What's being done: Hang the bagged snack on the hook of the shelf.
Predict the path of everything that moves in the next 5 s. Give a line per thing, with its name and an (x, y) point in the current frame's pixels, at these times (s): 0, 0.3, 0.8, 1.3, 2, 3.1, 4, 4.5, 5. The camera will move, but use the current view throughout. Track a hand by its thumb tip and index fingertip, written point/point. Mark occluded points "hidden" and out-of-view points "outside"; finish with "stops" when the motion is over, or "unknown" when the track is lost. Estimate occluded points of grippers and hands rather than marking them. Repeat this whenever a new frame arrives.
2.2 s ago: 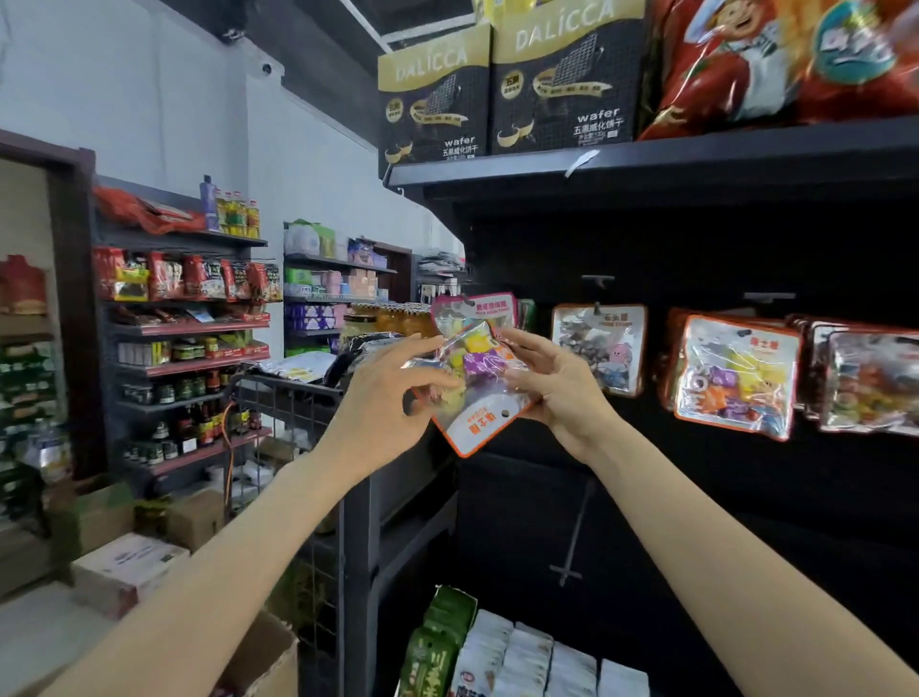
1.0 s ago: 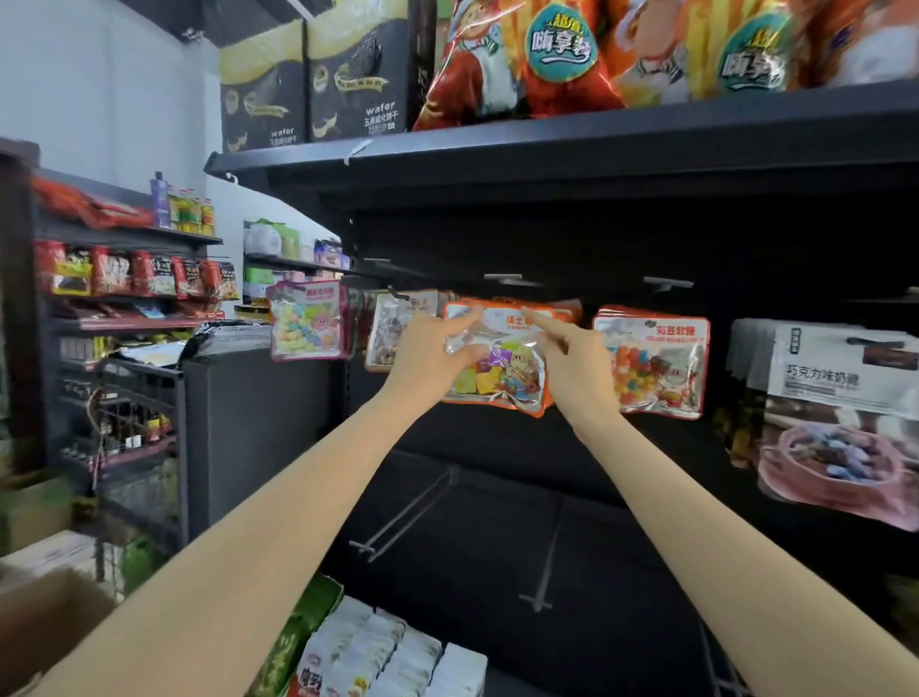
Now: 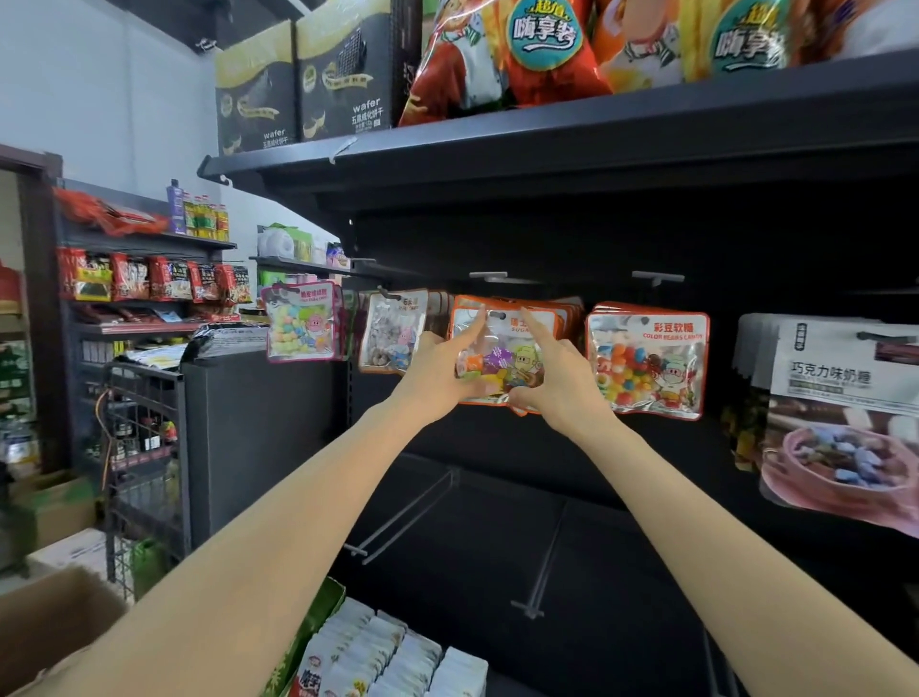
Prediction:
green-edged candy bag: hidden hidden hidden hidden outside outside (5, 556) (107, 409) (272, 317)
pink-edged candy bag: hidden hidden hidden hidden hidden hidden outside (116, 399) (227, 333)
left hand: (499, 383)/(485, 307) (495, 384)/(483, 303) (400, 363)/(407, 341) (64, 534)/(71, 533) outside outside outside (94, 399)/(90, 400) (174, 308)/(182, 312)
right hand: (509, 389)/(522, 303) (509, 389)/(519, 308) (413, 379)/(405, 354) (104, 533)/(95, 536) outside/(27, 696) (33, 695)/(25, 693) outside (104, 393)/(103, 393) (264, 302)/(280, 304)

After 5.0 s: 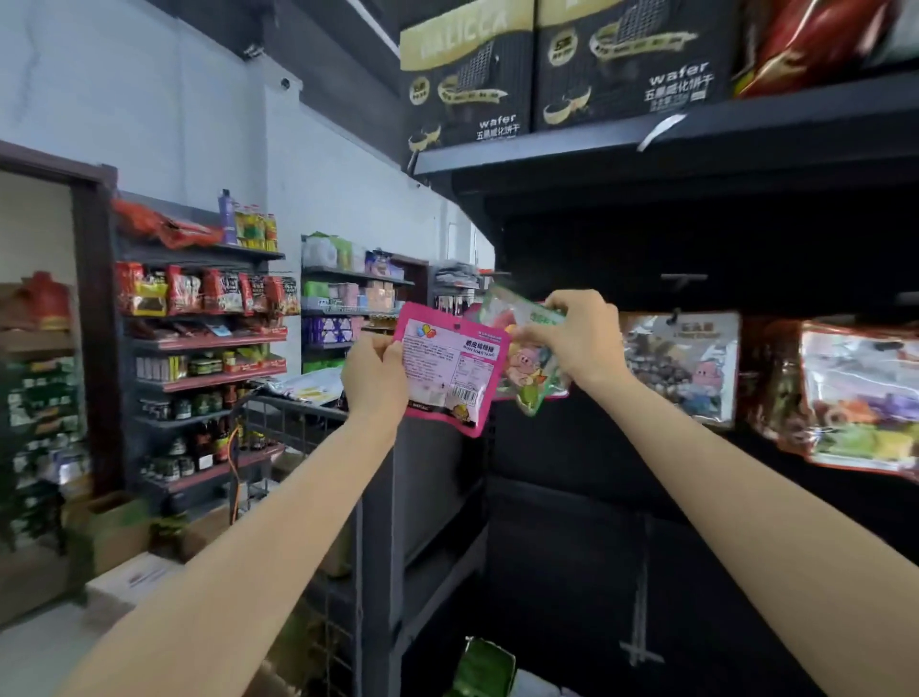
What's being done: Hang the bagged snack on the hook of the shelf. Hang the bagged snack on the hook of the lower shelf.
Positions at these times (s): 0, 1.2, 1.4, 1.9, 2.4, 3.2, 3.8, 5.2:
pink-edged candy bag: (449, 368) (441, 355) (443, 354) (438, 347) (520, 347) (514, 353) (497, 352) hidden
left hand: (388, 338)/(396, 342) (381, 311)/(384, 316) (381, 309)/(384, 312) (382, 308)/(384, 312) (509, 361)/(508, 327) (507, 331)/(498, 312) (485, 350)/(482, 314) outside
right hand: (509, 329)/(531, 332) (513, 293)/(517, 320) (503, 295)/(509, 313) (524, 306)/(528, 289) (520, 307)/(515, 318) (522, 298)/(523, 318) (512, 349)/(519, 332) outside

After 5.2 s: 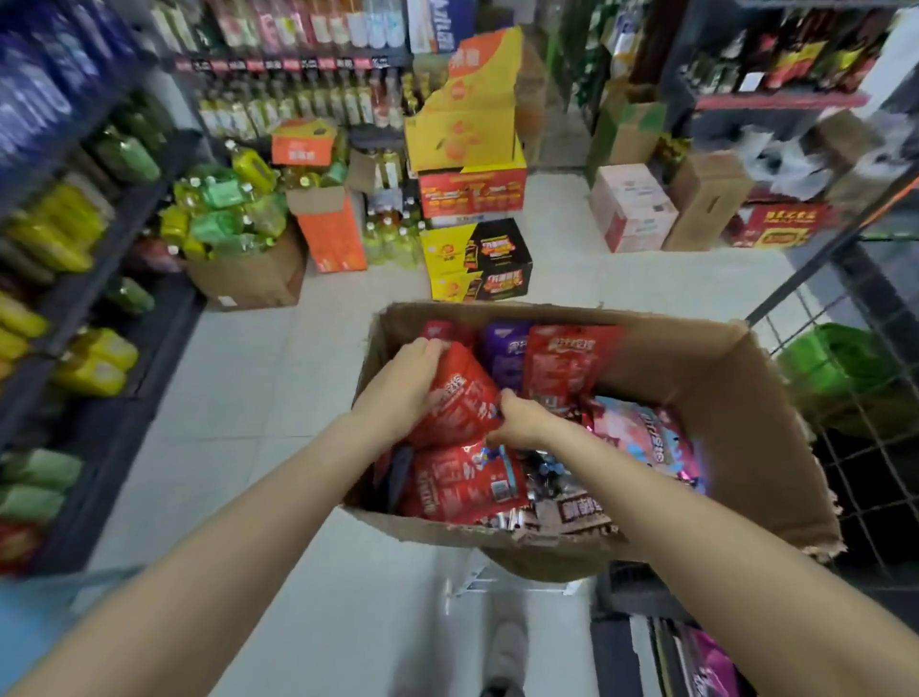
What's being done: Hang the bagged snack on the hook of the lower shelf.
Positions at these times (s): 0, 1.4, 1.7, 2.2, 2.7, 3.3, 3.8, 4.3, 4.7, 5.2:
red juice candy pouch: (457, 395) (735, 489) hidden hidden hidden hidden hidden hidden hidden hidden
red juice candy pouch: (462, 481) (551, 547) outside hidden hidden hidden hidden hidden hidden hidden
left hand: (439, 394)/(442, 349) (651, 310)/(760, 299) unknown
right hand: (484, 440)/(505, 401) (854, 446)/(832, 479) unknown

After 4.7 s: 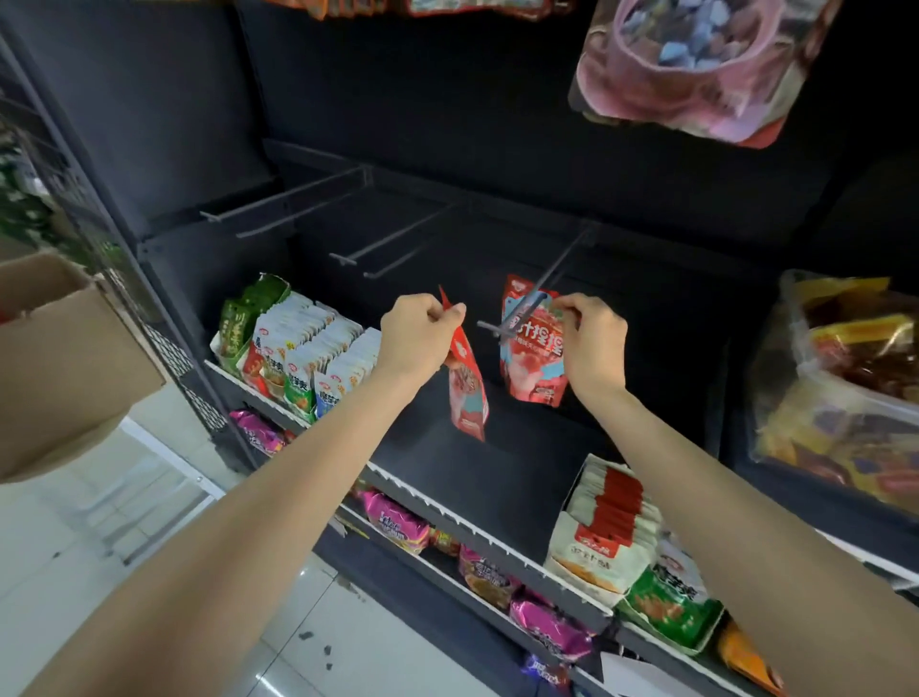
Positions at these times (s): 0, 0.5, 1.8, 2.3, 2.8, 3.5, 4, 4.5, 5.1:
red juice candy pouch: (534, 342) (564, 286) (583, 265) (583, 265) (583, 265) hidden hidden hidden hidden
red juice candy pouch: (465, 377) (469, 361) (511, 398) (547, 333) (560, 316) (564, 300) stops
left hand: (460, 302)/(447, 334) (468, 285)/(460, 312) (485, 372)/(488, 322) unknown
right hand: (571, 310)/(556, 301) (581, 276)/(591, 266) (538, 342)/(533, 327) (580, 302)/(572, 274) (583, 313)/(582, 283) (236, 346)/(223, 344) outside outside outside

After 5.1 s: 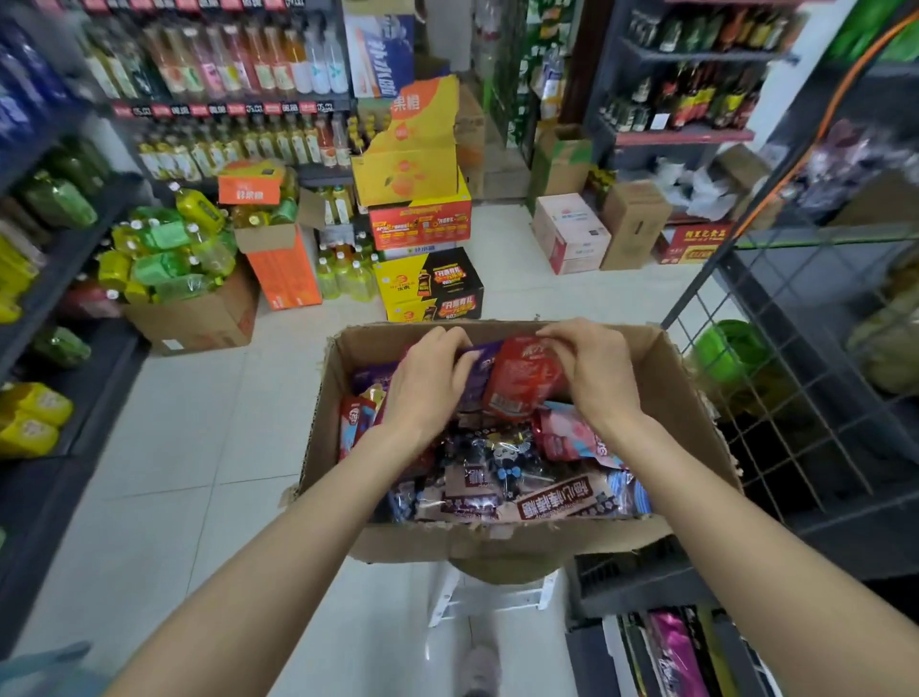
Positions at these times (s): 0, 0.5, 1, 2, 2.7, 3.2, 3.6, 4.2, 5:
red juice candy pouch: (520, 378) outside hidden hidden hidden hidden hidden hidden hidden
purple juice candy pouch: (471, 374) outside hidden hidden hidden hidden hidden hidden hidden
left hand: (477, 344)/(466, 353) outside/(779, 679) unknown
right hand: (544, 334)/(539, 330) outside/(864, 696) unknown

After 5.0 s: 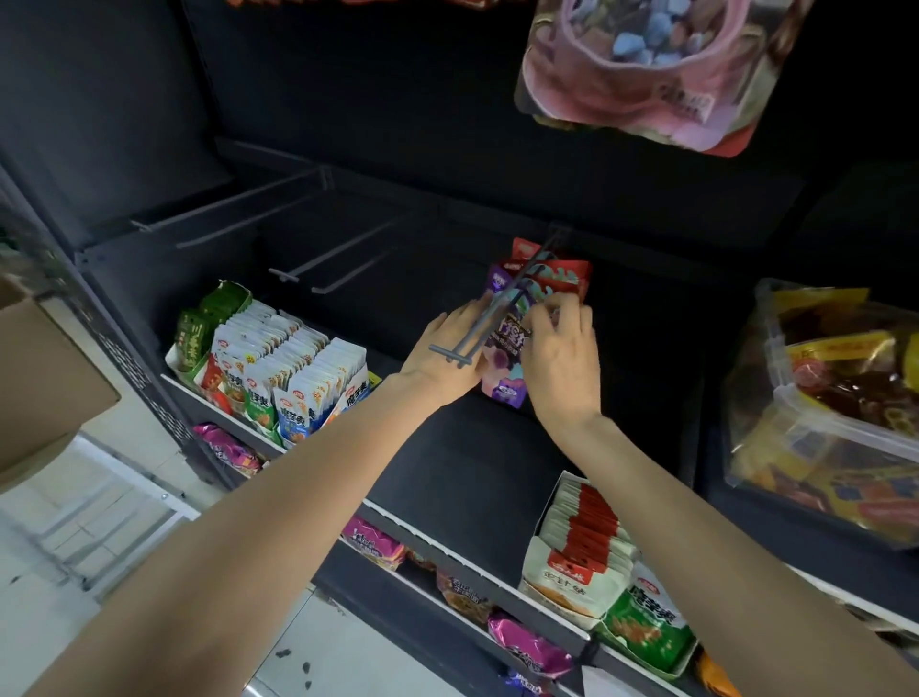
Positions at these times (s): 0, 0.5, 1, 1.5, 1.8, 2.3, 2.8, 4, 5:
pink and blue juice candy pouch: hidden hidden hidden outside outside outside outside outside (238, 416)
dark pink juice candy pouch: hidden hidden outside outside outside outside outside outside (95, 597)
left hand: (484, 344)/(492, 298) (277, 356)/(285, 337) outside outside outside outside outside outside (134, 446)/(145, 405)
right hand: (545, 356)/(540, 324) (331, 375)/(324, 347) outside outside outside outside outside outside (261, 376)/(286, 388)

